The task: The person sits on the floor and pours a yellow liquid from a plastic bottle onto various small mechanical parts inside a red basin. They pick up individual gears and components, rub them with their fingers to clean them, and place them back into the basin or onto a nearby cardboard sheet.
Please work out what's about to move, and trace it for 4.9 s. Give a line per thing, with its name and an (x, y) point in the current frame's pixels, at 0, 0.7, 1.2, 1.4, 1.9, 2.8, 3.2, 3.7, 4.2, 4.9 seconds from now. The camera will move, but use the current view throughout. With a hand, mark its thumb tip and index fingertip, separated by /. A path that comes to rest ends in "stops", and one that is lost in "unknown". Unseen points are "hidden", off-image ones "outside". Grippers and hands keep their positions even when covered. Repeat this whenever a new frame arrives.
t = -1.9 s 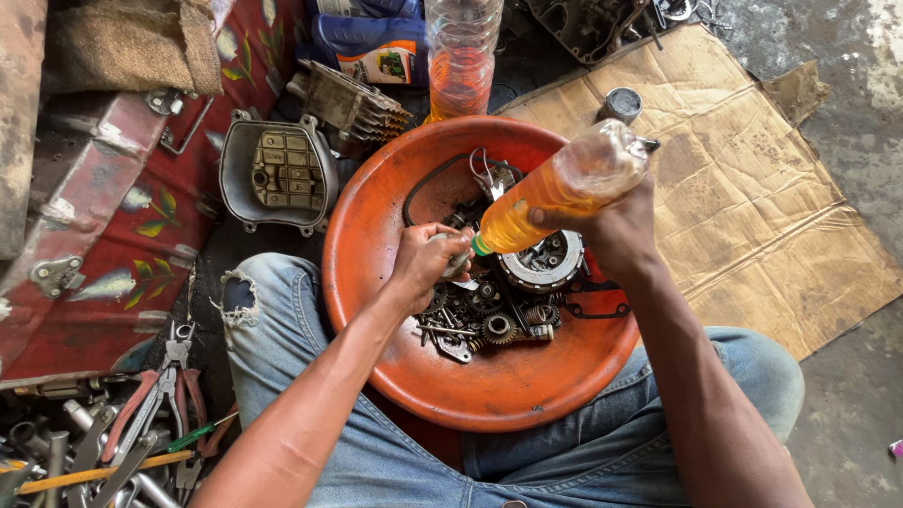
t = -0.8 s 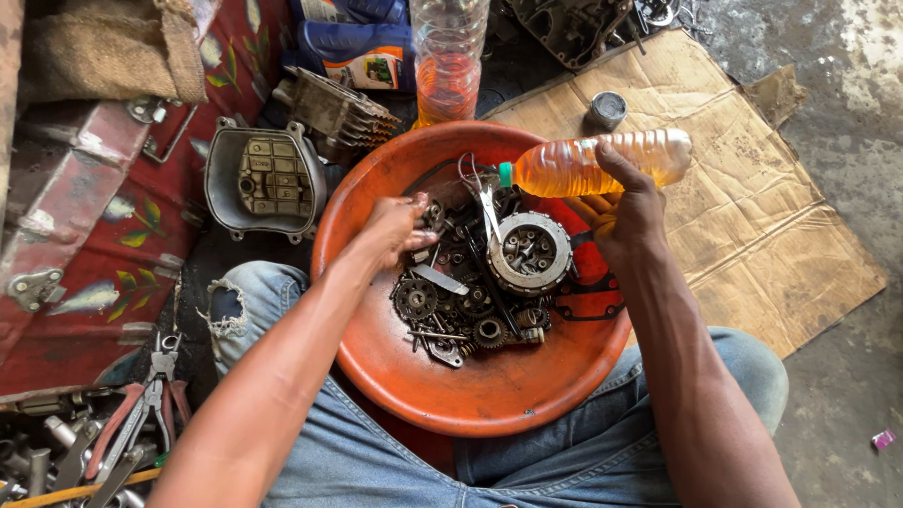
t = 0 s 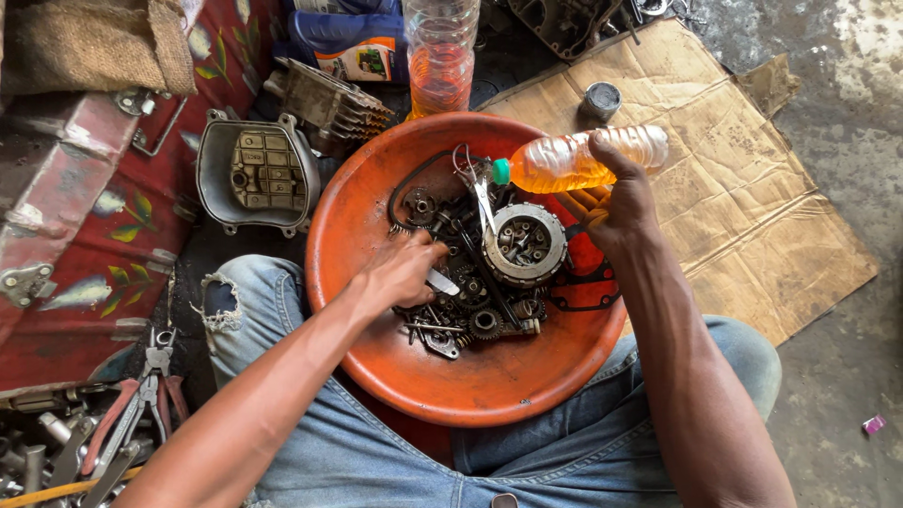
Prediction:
plastic bottle of yellow liquid with green cap: (583, 159) (553, 164) (552, 165) (552, 165) (539, 173) (444, 295) (405, 343) (405, 343) (431, 311) (427, 306)
flat metal sprocket with holes: (411, 289) (428, 259) (442, 246) (443, 244) (432, 264) (405, 319) stops
left hand: (422, 292)/(449, 245) (428, 225)/(438, 243) (455, 241)/(453, 225) (450, 230)/(458, 231) (450, 228)/(460, 249) (316, 194)/(411, 192) (356, 186)/(458, 206) (376, 148)/(424, 188) (394, 187)/(401, 202) (404, 245)/(405, 240)
right hand: (598, 140)/(588, 147) (549, 165)/(566, 136) (535, 183)/(553, 148) (535, 183)/(554, 147) (539, 168)/(541, 154) (450, 279)/(473, 220) (390, 295)/(384, 218) (435, 253)/(435, 168) (436, 333)/(445, 256) (424, 310)/(447, 246)

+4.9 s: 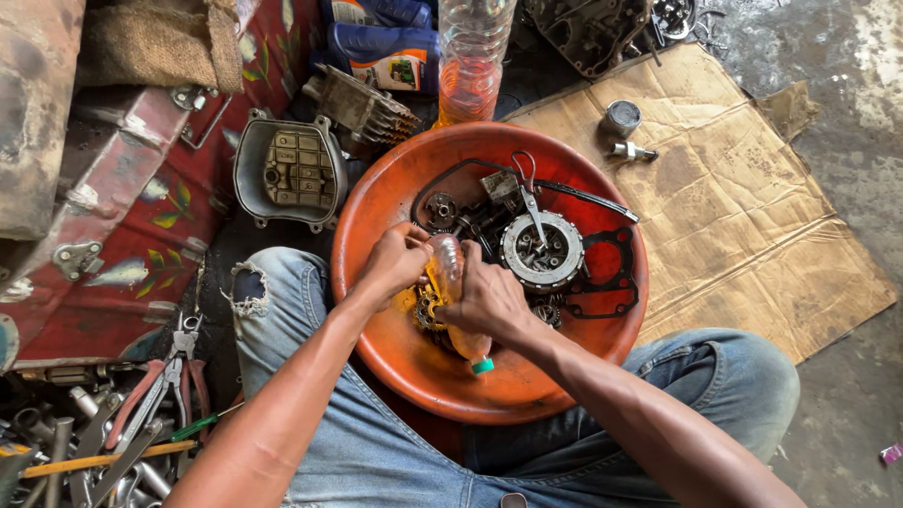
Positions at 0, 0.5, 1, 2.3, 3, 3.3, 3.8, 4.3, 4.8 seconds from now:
plastic bottle of yellow liquid with green cap: (459, 302) (568, 174) (595, 181) (574, 192) (571, 196) (579, 190) (578, 189) (575, 194) (579, 188)
flat metal sprocket with holes: (432, 312) (445, 304) (471, 248) (473, 270) (479, 275) (483, 272) stops
left hand: (431, 246)/(431, 242) (448, 302)/(435, 286) (479, 255)/(464, 228) (475, 240)/(510, 244) (486, 263)/(491, 253) (476, 244)/(494, 245) (479, 245)/(494, 256) (491, 261)/(503, 255) (468, 238)/(488, 244)
right hand: (448, 310)/(471, 249) (567, 186)/(563, 156) (586, 209)/(579, 162) (553, 234)/(551, 181) (558, 248)/(552, 188) (562, 231)/(566, 176) (560, 232)/(561, 172) (567, 239)/(557, 184) (568, 223)/(560, 172)

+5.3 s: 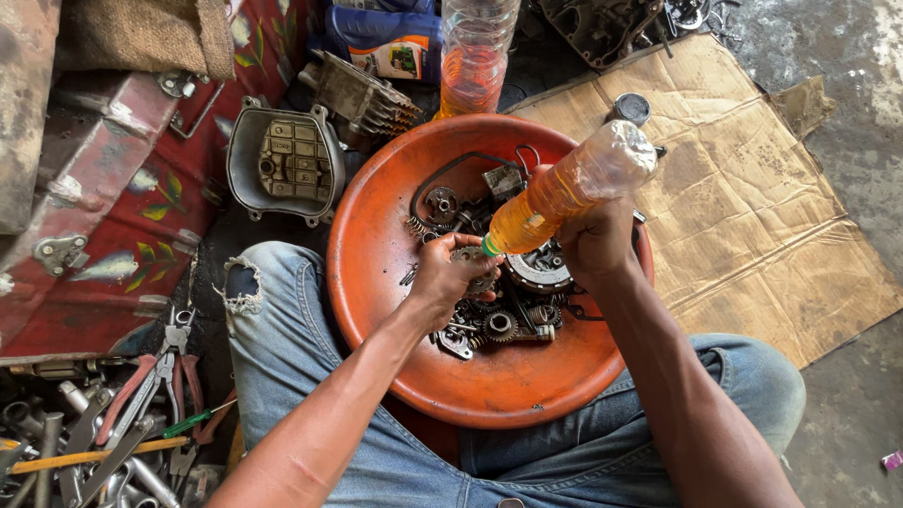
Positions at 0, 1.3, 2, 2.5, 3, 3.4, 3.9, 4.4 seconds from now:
left hand: (496, 260)/(486, 245) (469, 244)/(484, 242) (488, 246)/(480, 244) (489, 275)/(477, 238) (476, 253)/(481, 241) (490, 275)/(492, 236) (486, 261)/(471, 241) (494, 286)/(491, 242)

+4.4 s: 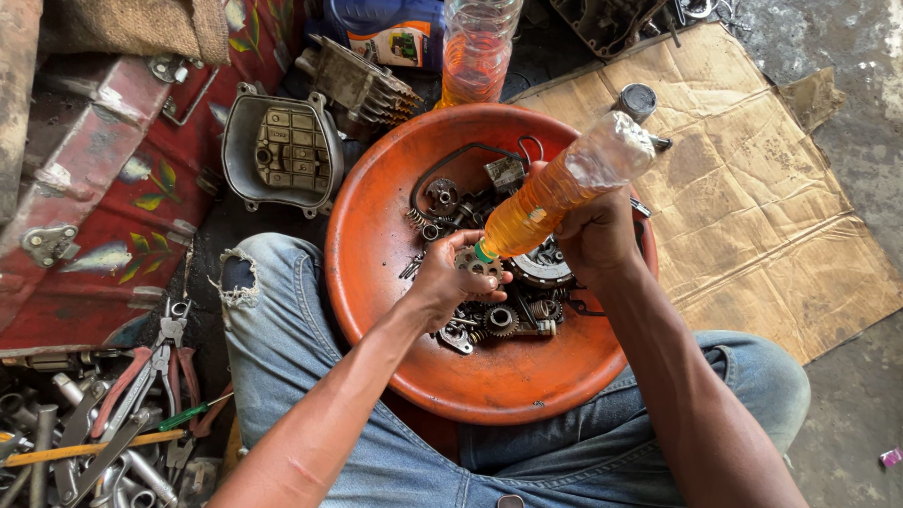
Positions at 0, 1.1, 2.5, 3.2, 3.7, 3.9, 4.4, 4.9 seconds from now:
left hand: (494, 281)/(491, 235) (482, 267)/(472, 233) (480, 258)/(485, 234) (480, 278)/(487, 234) (479, 239)/(501, 236) (469, 234)/(483, 247) (478, 256)/(491, 238) (496, 264)/(475, 231)
right hand: (565, 227)/(550, 168) (566, 226)/(553, 167) (570, 219)/(559, 160) (569, 222)/(558, 167) (572, 218)/(565, 160) (571, 218)/(564, 161) (578, 215)/(571, 157) (577, 219)/(564, 166)

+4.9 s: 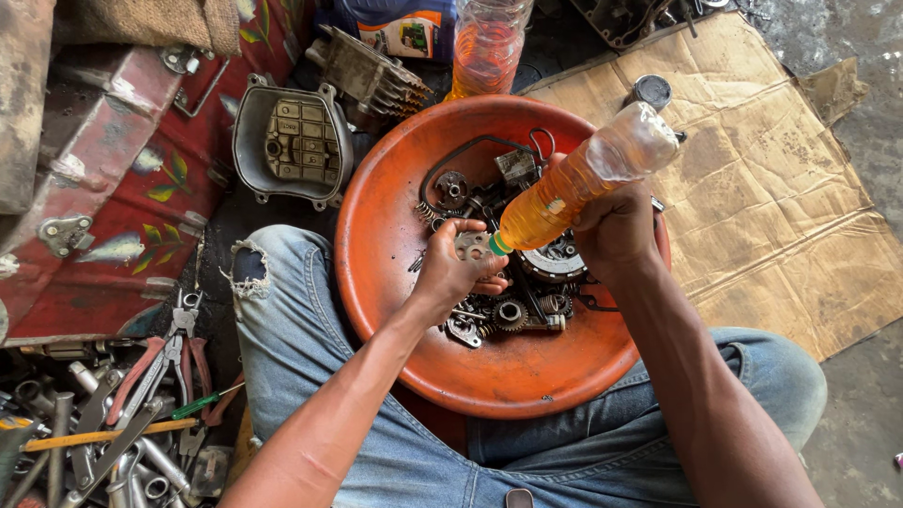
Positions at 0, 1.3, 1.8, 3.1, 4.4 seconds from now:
flat metal sprocket with holes: (476, 254) (491, 263) (492, 264) (482, 260) (474, 255)
left hand: (502, 259)/(481, 226) (491, 240)/(502, 221) (493, 243)/(501, 233) (503, 263)/(512, 232) (486, 246)/(500, 220)
right hand: (586, 215)/(573, 161) (598, 216)/(594, 164) (585, 224)/(577, 169) (575, 232)/(579, 172) (599, 203)/(606, 151)

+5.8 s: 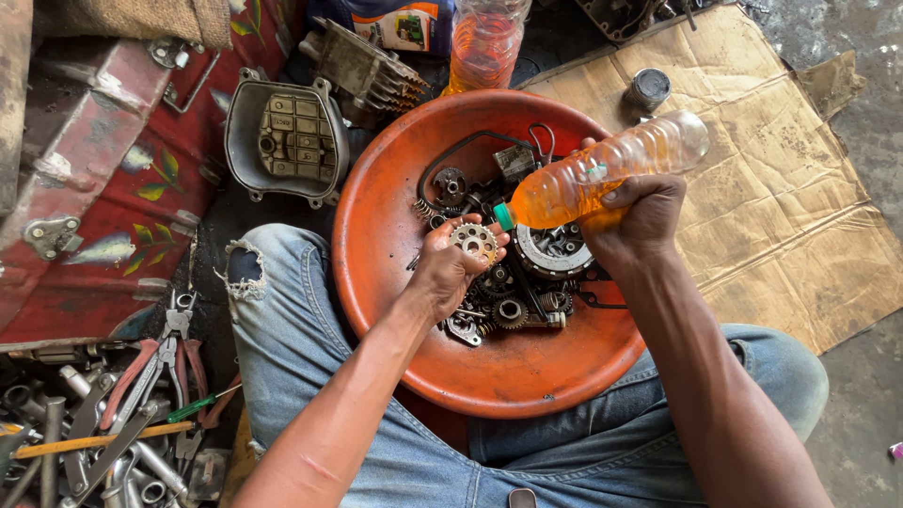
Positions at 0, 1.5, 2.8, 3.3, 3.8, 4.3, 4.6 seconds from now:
plastic bottle of yellow liquid with green cap: (604, 172) (582, 189) (573, 188) (581, 180) (604, 163) (698, 128) (714, 124)
flat metal sprocket with holes: (473, 246) (478, 252) (475, 242) (478, 253) (483, 238) (504, 201) (516, 179)
left hand: (486, 260)/(478, 216) (504, 241)/(486, 225) (500, 256)/(486, 211) (468, 218)/(482, 230) (466, 218)/(483, 220) (503, 194)/(508, 180) (499, 183)/(506, 166)
right hand: (618, 187)/(610, 137) (573, 224)/(577, 158) (563, 229)/(566, 163) (572, 220)/(575, 157) (608, 191)/(608, 132) (729, 135)/(719, 96) (745, 131)/(732, 96)

